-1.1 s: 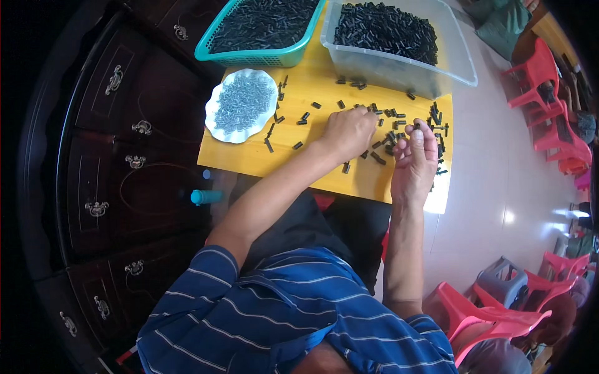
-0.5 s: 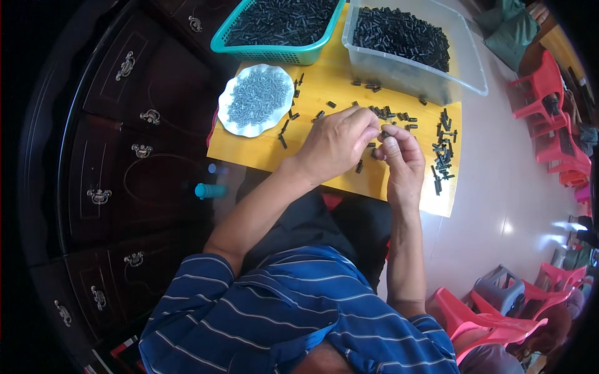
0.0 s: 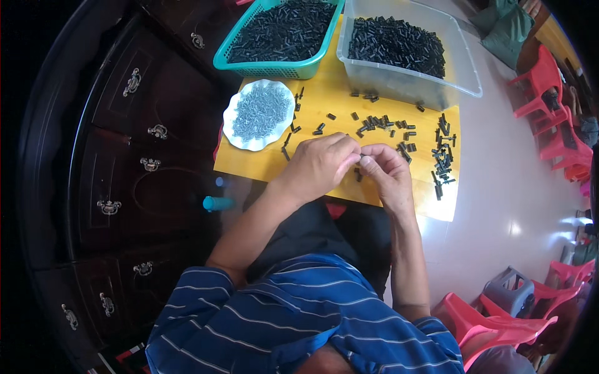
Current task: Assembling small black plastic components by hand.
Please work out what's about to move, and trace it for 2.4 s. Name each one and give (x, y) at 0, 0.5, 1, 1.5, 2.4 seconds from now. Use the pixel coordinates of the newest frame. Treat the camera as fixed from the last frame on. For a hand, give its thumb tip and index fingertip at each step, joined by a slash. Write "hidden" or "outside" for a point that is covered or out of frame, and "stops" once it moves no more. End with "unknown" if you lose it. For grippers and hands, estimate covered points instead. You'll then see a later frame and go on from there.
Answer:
small black plastic component: (362, 156) (375, 159) (352, 182) (345, 188) (346, 186)
left hand: (355, 156)/(352, 152) (364, 130)/(363, 124) (364, 125)/(365, 122) (362, 131)/(359, 128) (374, 130)/(371, 127)
right hand: (364, 158)/(360, 151) (382, 159)/(371, 153) (358, 183)/(348, 178) (352, 189)/(344, 183) (353, 187)/(344, 181)

